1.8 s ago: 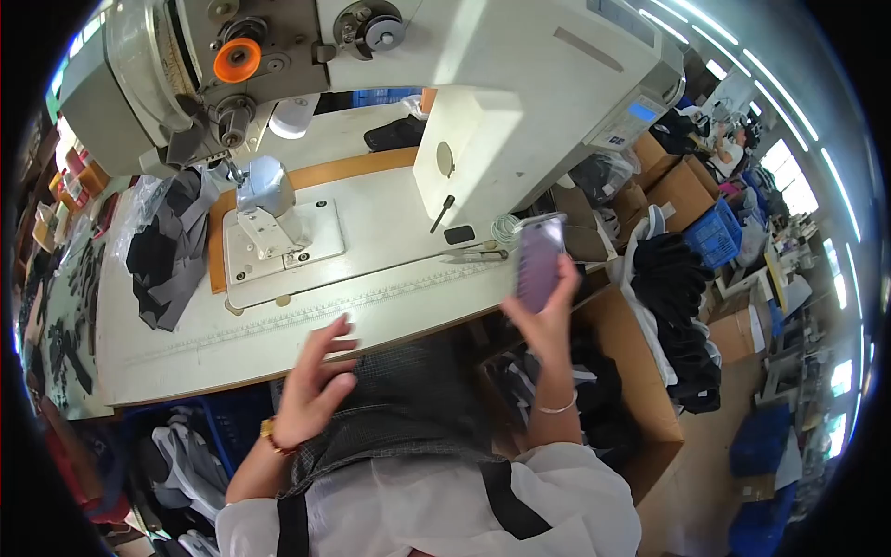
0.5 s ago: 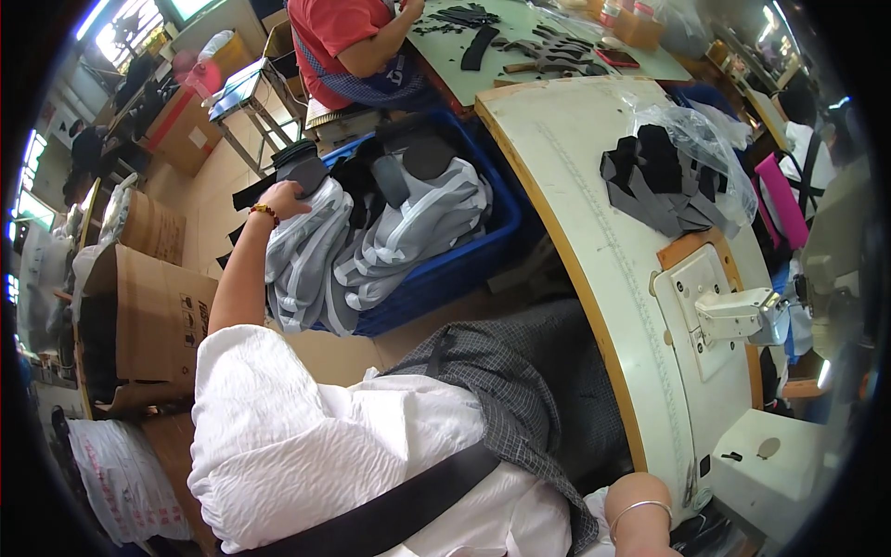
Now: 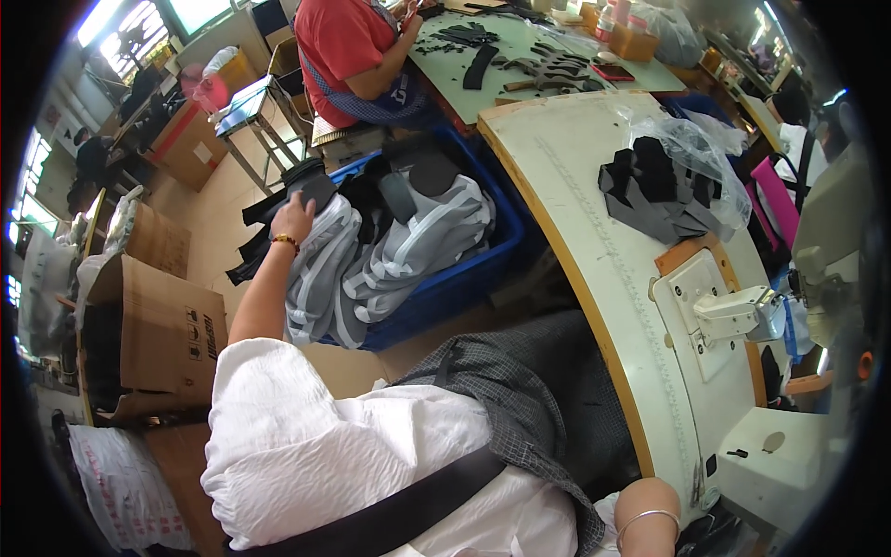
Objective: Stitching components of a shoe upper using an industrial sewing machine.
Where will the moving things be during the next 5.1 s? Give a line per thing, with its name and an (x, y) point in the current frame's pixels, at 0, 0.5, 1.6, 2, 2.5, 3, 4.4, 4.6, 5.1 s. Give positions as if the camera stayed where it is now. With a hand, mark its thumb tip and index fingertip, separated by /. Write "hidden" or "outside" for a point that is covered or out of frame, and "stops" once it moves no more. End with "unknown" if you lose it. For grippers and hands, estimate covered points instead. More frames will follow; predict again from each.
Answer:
black and grey shoe upper: (319, 258) (319, 228) (692, 383) (718, 384) (697, 369) (705, 366) (718, 373) (718, 380) (711, 389)
grey fabric strip: hidden hidden hidden hidden hidden (645, 181) (736, 348) (724, 363) (710, 347)
left hand: (311, 203)/(298, 194) (290, 146)/(298, 150) (725, 294)/(720, 293) (744, 310)/(745, 312) (721, 271)/(722, 262) (636, 194)/(659, 164) (733, 334)/(746, 339) (748, 321)/(751, 319) (733, 305)/(732, 305)

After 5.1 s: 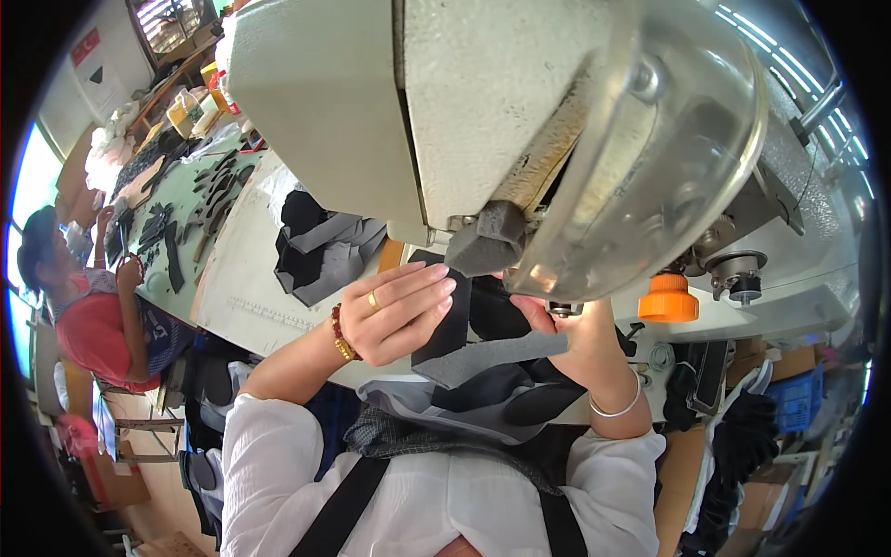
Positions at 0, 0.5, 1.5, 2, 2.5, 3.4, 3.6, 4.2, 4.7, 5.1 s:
black and grey shoe upper: (494, 383) (492, 385) (501, 380) (498, 382) (498, 382) (494, 380) (498, 381) (490, 373) (499, 327) (488, 358)
grey fabric strip: (452, 355) (454, 347) (472, 341) (471, 339) (475, 336) (466, 336) (466, 332) (475, 321) (435, 373) (398, 306)
left hand: (436, 298)/(432, 303) (436, 294)/(439, 291) (443, 298)/(462, 285) (453, 291)/(456, 285) (454, 290)/(446, 289) (451, 298)/(449, 290) (450, 288)/(451, 276) (447, 299)/(453, 290) (431, 306)/(464, 288) (430, 272)/(435, 250)
right hand: (521, 308)/(518, 292) (520, 310)/(516, 298) (521, 317)/(536, 313) (525, 313)/(541, 319) (532, 321)/(538, 314) (522, 324)/(527, 281) (544, 306)/(534, 282) (532, 312)/(537, 302) (454, 369)/(454, 361) (524, 307)/(534, 300)

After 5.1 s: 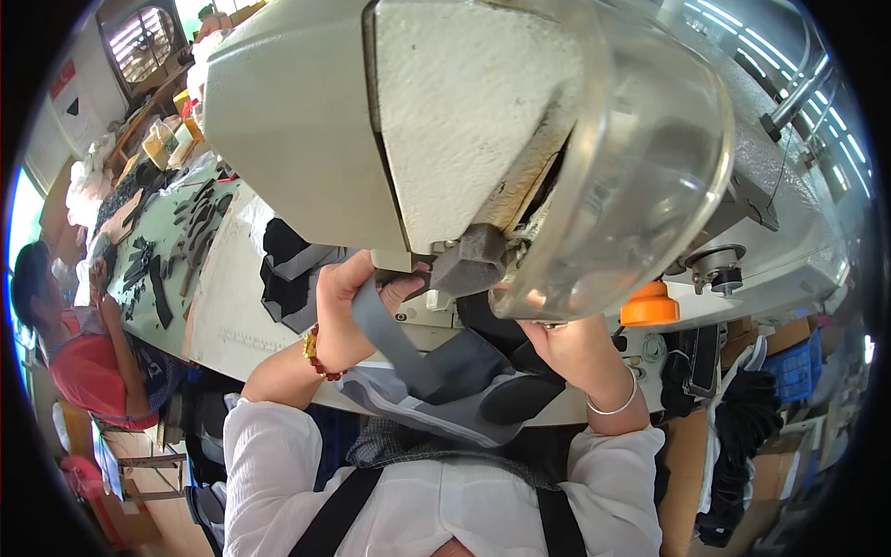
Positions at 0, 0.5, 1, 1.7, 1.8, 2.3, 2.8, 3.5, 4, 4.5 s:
black and grey shoe upper: (480, 369) (492, 375) (476, 372) (449, 361) (456, 363) (465, 349) (522, 317) (574, 308) (563, 307) (567, 301)
grey fabric strip: (387, 327) (436, 382) (434, 367) (394, 343) (408, 356) (414, 341) (408, 301) (428, 290) (438, 280) (453, 290)
left hand: (415, 291)/(418, 269) (441, 342)/(447, 333) (439, 313)/(443, 307) (412, 308)/(435, 282) (423, 321)/(441, 297) (425, 298)/(432, 281) (451, 340)/(471, 309) (453, 294)/(510, 295) (448, 290)/(456, 286) (471, 343)/(506, 330)
right hand: (511, 315)/(520, 308) (516, 318)/(521, 320) (497, 292)/(520, 282) (501, 314)/(484, 293) (499, 315)/(483, 293) (493, 332)/(499, 313) (474, 354)/(471, 340) (494, 329)/(499, 314) (487, 333)/(489, 323) (483, 343)/(483, 327)

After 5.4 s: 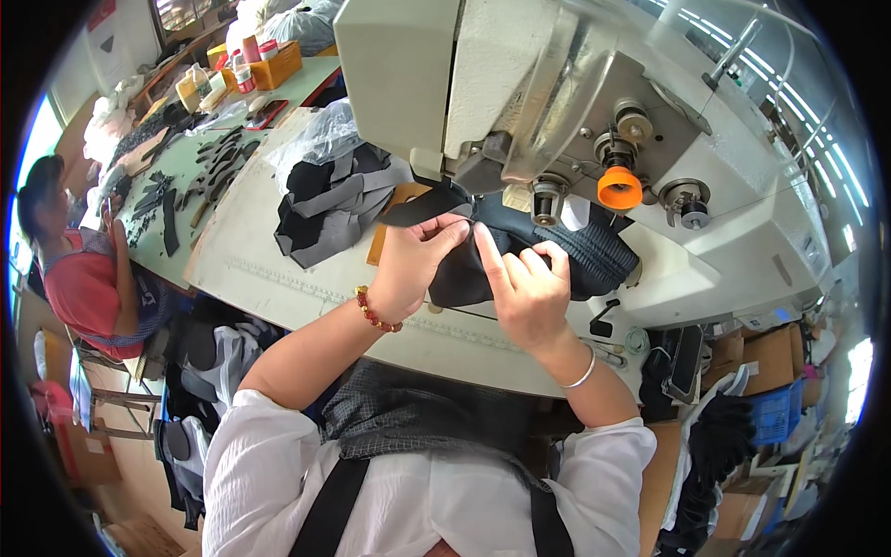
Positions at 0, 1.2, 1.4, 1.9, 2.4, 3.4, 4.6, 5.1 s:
black and grey shoe upper: (529, 251) (549, 264) (551, 267) (551, 272) (556, 271) (542, 269) (489, 286) (495, 282)
grey fabric strip: (425, 209) (448, 245) (431, 263) (433, 274) (433, 269) (431, 277) (459, 289) (446, 261)
left hand: (458, 229)/(466, 226) (431, 227)/(447, 207) (433, 239)/(446, 223) (419, 238)/(445, 231) (440, 244)/(462, 221) (432, 247)/(453, 230) (447, 255)/(457, 241) (433, 241)/(451, 209)
right hand: (492, 267)/(484, 233) (476, 268)/(472, 233) (476, 266)/(471, 234) (473, 260)/(474, 245) (482, 268)/(481, 244) (484, 268)/(483, 241) (505, 255)/(493, 230) (511, 264)/(514, 268)

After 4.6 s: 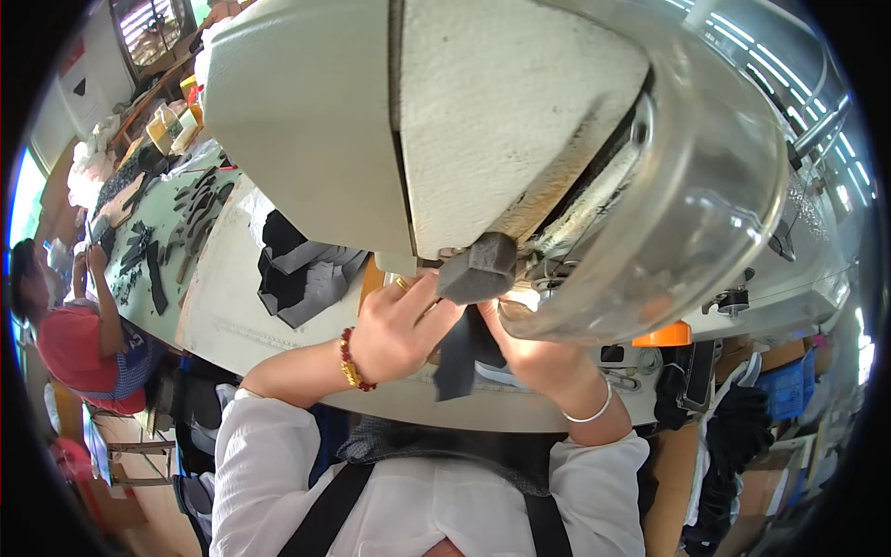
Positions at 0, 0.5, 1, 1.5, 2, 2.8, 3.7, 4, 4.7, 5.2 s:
black and grey shoe upper: (490, 345) (497, 336) (559, 306) (530, 291) (508, 279) (509, 289) (470, 330) (463, 334) (455, 324) (473, 331)
grey fabric strip: (458, 351) (441, 320) (456, 266) (452, 305) (461, 304) (437, 337) (398, 288) (405, 300) (403, 296) (440, 332)
left hand: (441, 313)/(451, 299) (425, 298)/(439, 263) (512, 359)/(528, 338) (508, 332)/(516, 309) (529, 312)/(544, 288) (423, 302)/(451, 287) (432, 273)/(431, 265) (434, 276)/(434, 269) (432, 289)/(435, 280) (434, 303)/(444, 283)
right hand: (506, 308)/(490, 284) (513, 313)/(516, 319) (495, 312)/(498, 309) (528, 295)/(523, 279) (527, 265)/(524, 258) (486, 327)/(481, 311) (485, 332)/(478, 323) (468, 332)/(462, 324) (460, 327)/(448, 314) (485, 337)/(471, 307)

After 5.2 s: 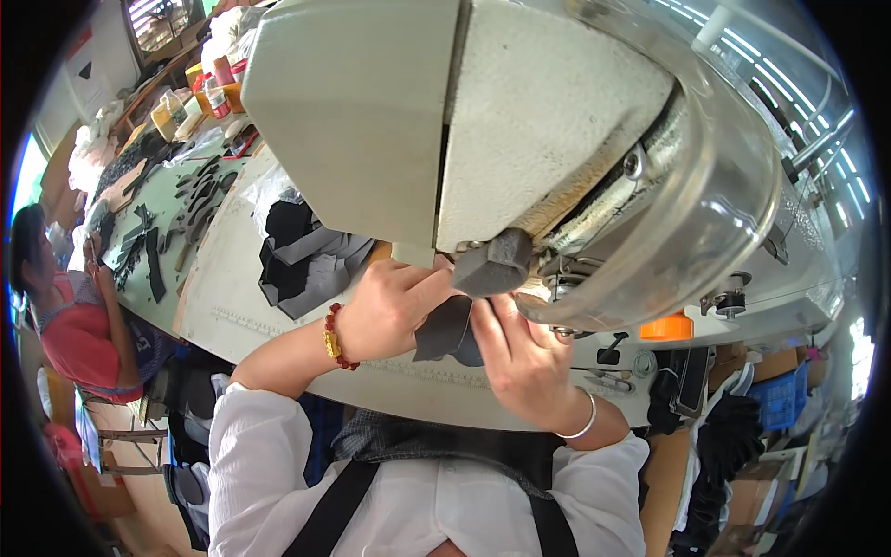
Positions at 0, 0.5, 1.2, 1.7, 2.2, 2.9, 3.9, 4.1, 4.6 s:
black and grey shoe upper: (476, 327) (483, 336) (485, 329) (482, 326) (493, 325) (490, 309) (478, 348) (471, 347) (480, 353)
grey fabric strip: (443, 327) (445, 344) (438, 341) (378, 281) (426, 337) (423, 336) (427, 337) (428, 340) (445, 350)
left hand: (437, 299)/(448, 280) (432, 312)/(453, 294) (428, 307)/(449, 294) (428, 269)/(438, 259) (430, 303)/(446, 291) (431, 295)/(442, 282) (416, 306)/(446, 286) (425, 306)/(452, 295) (432, 312)/(452, 305)
right hand: (487, 334)/(475, 304) (512, 332)/(488, 292) (502, 330)/(506, 316) (506, 322)/(520, 333) (515, 325)/(526, 331) (522, 301)/(526, 288) (488, 335)/(487, 340) (499, 334)/(495, 338) (499, 332)/(496, 336)

